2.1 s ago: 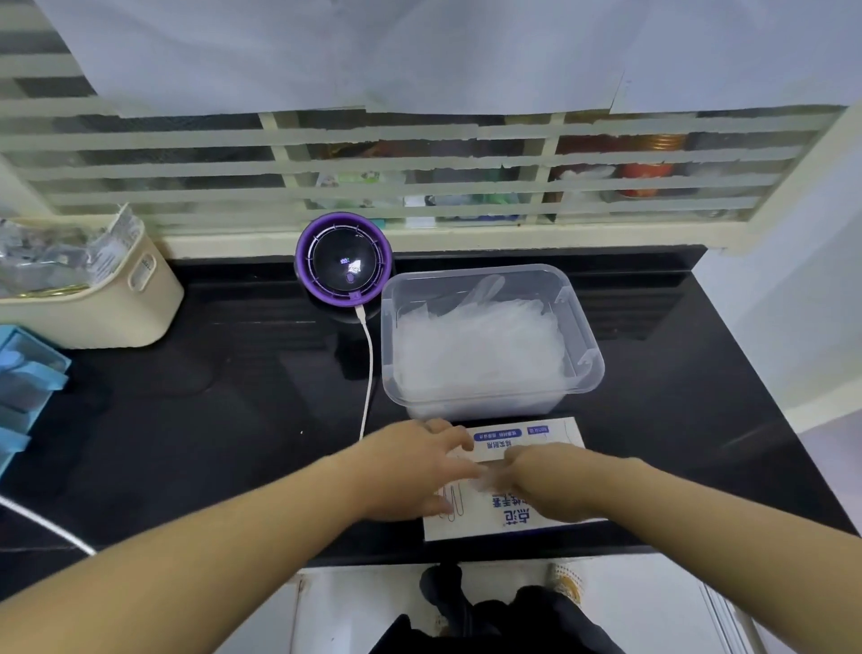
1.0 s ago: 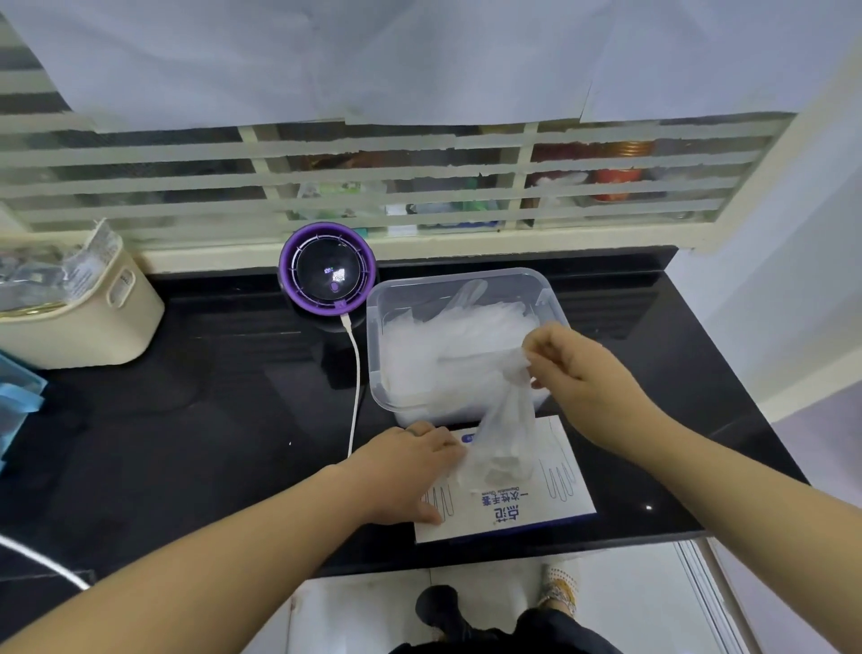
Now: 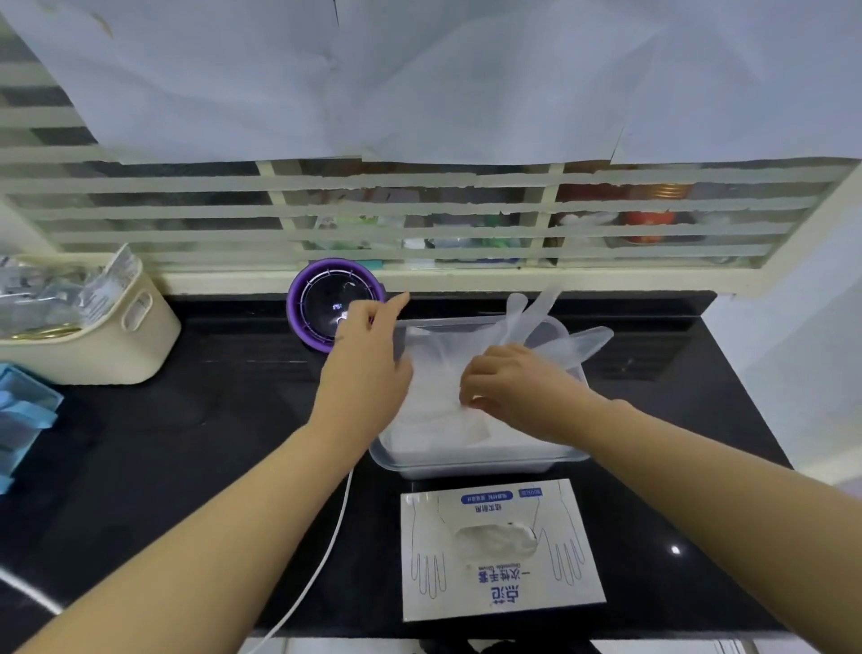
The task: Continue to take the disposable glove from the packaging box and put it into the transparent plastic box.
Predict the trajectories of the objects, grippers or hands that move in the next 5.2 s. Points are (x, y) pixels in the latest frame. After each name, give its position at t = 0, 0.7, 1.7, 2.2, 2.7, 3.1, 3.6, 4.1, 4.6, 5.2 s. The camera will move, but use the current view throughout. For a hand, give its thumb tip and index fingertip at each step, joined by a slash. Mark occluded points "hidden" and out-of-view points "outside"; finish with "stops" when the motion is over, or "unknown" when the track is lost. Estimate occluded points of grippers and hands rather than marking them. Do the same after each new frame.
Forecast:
clear disposable glove: (505, 353) (471, 397) stops
clear disposable glove: hidden hidden hidden hidden hidden hidden hidden (473, 539) (463, 542) (430, 547)
white glove packaging box: (500, 549) (500, 549) (500, 549) (500, 549) (500, 549) (487, 544) (493, 545) (487, 543) stops
left hand: (404, 349)/(403, 288) (424, 428)/(427, 406) (420, 425)/(413, 406) (415, 409)/(407, 403) (433, 479)/(453, 472) (439, 583)/(476, 520) (433, 582)/(474, 504) (440, 614)/(470, 495) (422, 607)/(456, 485) (425, 610)/(416, 541)
right hand: (471, 403)/(463, 399) (510, 418)/(506, 393) (503, 410)/(498, 408) (525, 359)/(521, 353) (487, 501)/(477, 508) (522, 545)/(495, 545) (530, 551)/(505, 545) (482, 534)/(482, 529) (489, 535)/(492, 542) (424, 507)/(417, 502)

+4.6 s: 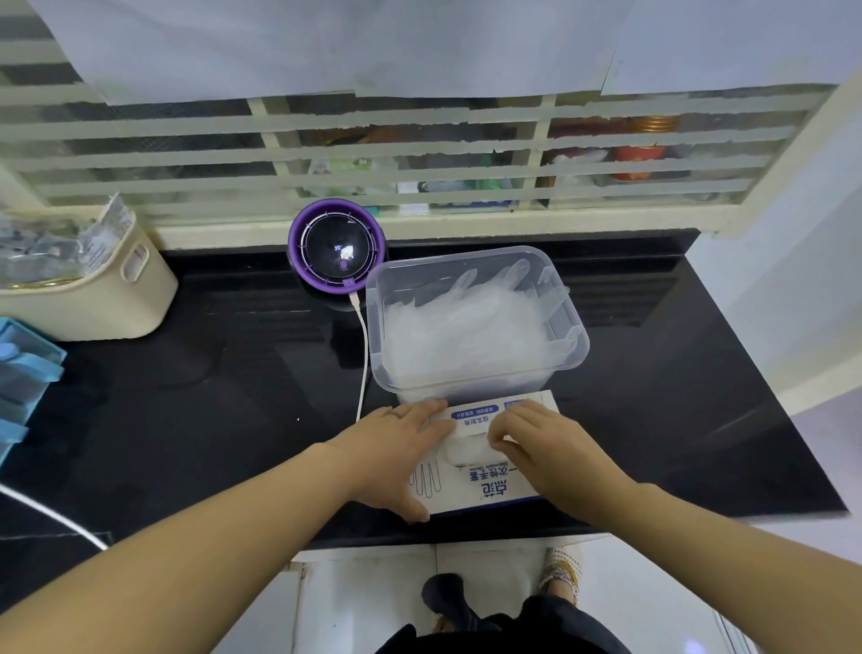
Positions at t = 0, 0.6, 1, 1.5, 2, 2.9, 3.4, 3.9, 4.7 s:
clear disposable glove: (471, 448) (442, 453) (521, 320) (486, 265) (492, 295) (458, 339) (481, 337) (465, 337) (465, 325)
left hand: (436, 509)/(461, 406) (439, 511)/(426, 459) (448, 498)/(465, 403) (358, 215)/(347, 184) (445, 336)/(447, 302) (425, 373)/(417, 332) (425, 367)/(422, 332) (430, 375)/(422, 332) (417, 341)/(429, 331)
right hand: (495, 439)/(498, 447) (435, 418)/(428, 416) (511, 254)/(503, 258) (458, 272)/(457, 275) (448, 343)/(435, 333) (506, 349)/(500, 347) (519, 253)/(525, 269) (482, 374)/(496, 357) (466, 332)/(453, 338)

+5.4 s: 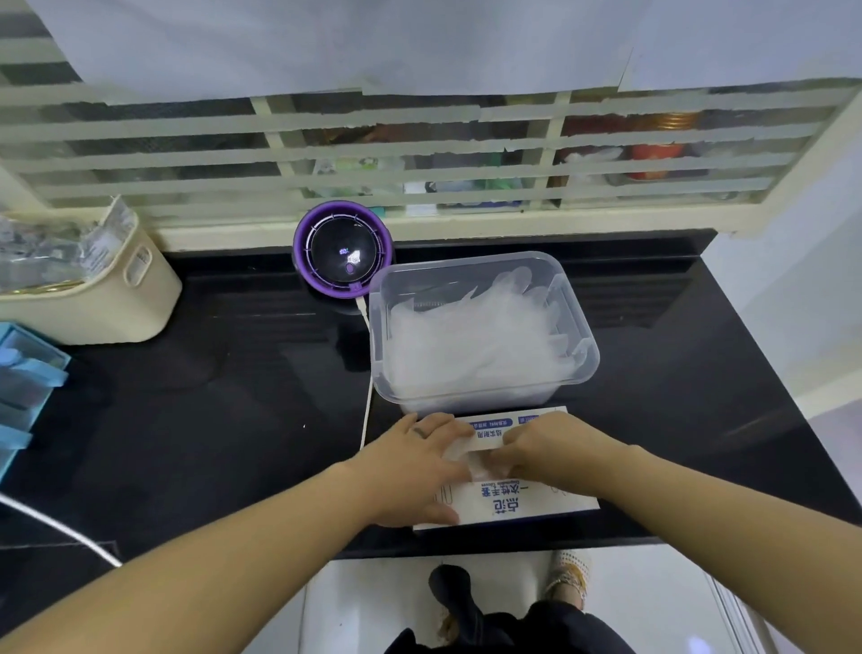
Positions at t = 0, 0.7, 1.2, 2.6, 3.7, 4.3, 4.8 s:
clear disposable glove: (477, 464) (492, 448) (468, 380) (475, 317) (481, 328) (470, 348) (479, 358)
left hand: (465, 509)/(482, 464) (464, 509)/(485, 412) (466, 488)/(465, 444) (457, 308)/(443, 309) (446, 359)/(410, 335) (443, 387)/(407, 340) (436, 389)/(402, 352)
right hand: (508, 465)/(485, 465) (504, 418)/(508, 424) (496, 316)/(493, 324) (462, 324)/(429, 321) (494, 350)/(452, 319) (501, 380)/(503, 351) (492, 302)/(487, 285)

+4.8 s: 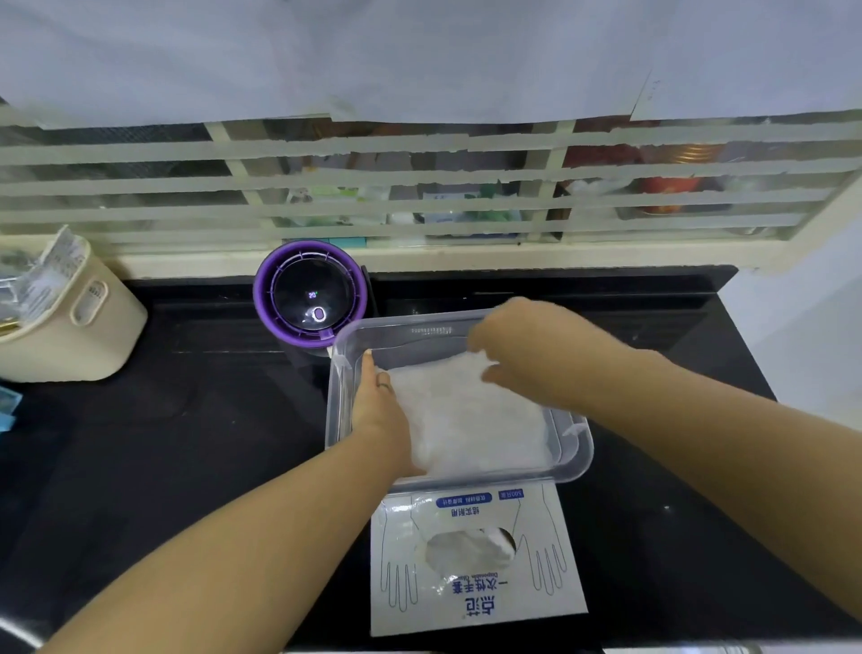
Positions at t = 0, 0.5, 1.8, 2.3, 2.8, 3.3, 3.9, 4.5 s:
clear disposable glove: hidden hidden (461, 562) (452, 554) (451, 565) (496, 486) (424, 370) (435, 342)
left hand: (414, 450)/(380, 401) (411, 450)/(379, 402) (421, 618)/(455, 554) (418, 619)/(455, 554) (417, 619)/(439, 550) (419, 628)/(441, 566) (353, 233)/(451, 318) (387, 371)/(382, 319)
right hand: (473, 371)/(470, 346) (485, 452)/(492, 402) (501, 548)/(460, 542) (474, 554)/(478, 555) (455, 555)/(457, 539) (552, 433)/(532, 441) (434, 352)/(406, 333) (445, 426)/(430, 371)

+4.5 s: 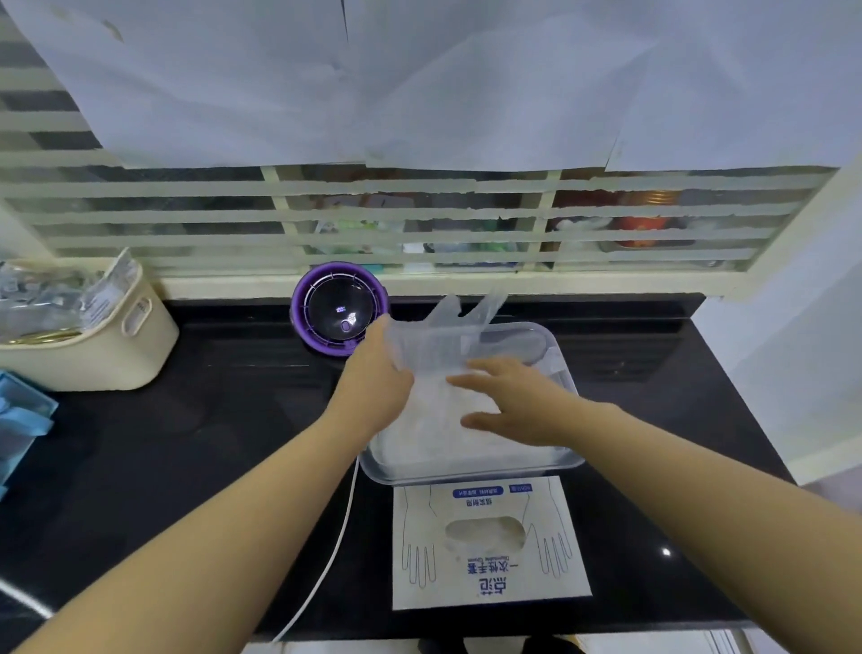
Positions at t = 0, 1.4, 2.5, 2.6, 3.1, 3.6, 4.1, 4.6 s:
clear disposable glove: (451, 345) (465, 383) (472, 398) (470, 399) (469, 411) stops
clear disposable glove: hidden hidden hidden hidden hidden (465, 538) (470, 538) (463, 514)
left hand: (409, 369)/(404, 327) (454, 445)/(465, 388) (450, 458)/(432, 403) (449, 454)/(432, 408) (422, 430)/(443, 419) (440, 596)/(473, 535) (435, 603)/(466, 493) (432, 603)/(448, 514)
right hand: (459, 417)/(445, 373) (464, 411)/(451, 381) (483, 433)/(464, 437) (490, 440)/(491, 449) (490, 528)/(481, 532) (483, 531)/(479, 530) (484, 525)/(482, 518) (498, 499)/(498, 504)

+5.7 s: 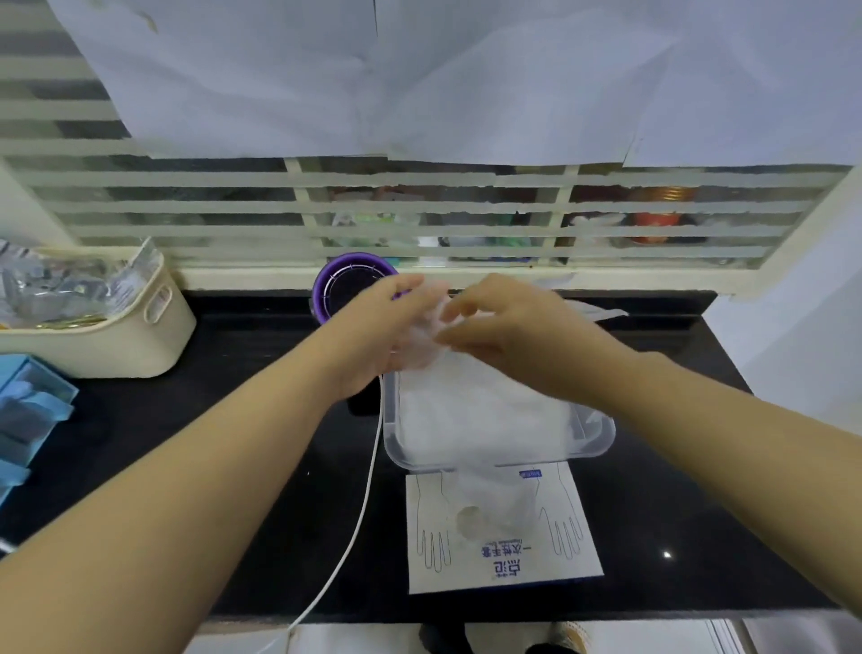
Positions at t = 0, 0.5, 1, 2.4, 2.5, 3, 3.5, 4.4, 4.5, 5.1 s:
clear disposable glove: (465, 328) (482, 361) (482, 395) (487, 390) (487, 390) (487, 390) hidden hidden hidden hidden
clear disposable glove: (496, 499) (496, 499) (496, 499) (496, 499) (496, 499) (494, 478) (510, 372) (503, 332) (481, 326) (489, 359)
left hand: (446, 283)/(443, 290) (421, 347)/(436, 293) (457, 436)/(441, 406) (447, 387)/(460, 384) (453, 396)/(463, 393) (501, 543)/(477, 516) (489, 536)/(495, 512) (446, 318)/(470, 317) (430, 331)/(454, 327) (464, 373)/(475, 344)
right hand: (453, 340)/(438, 338) (470, 418)/(452, 363) (497, 405)/(487, 363) (523, 456)/(502, 443) (527, 490)/(505, 461) (510, 480)/(527, 486) (543, 331)/(547, 347) (506, 322)/(476, 294) (501, 347)/(476, 311) (476, 412)/(461, 394)

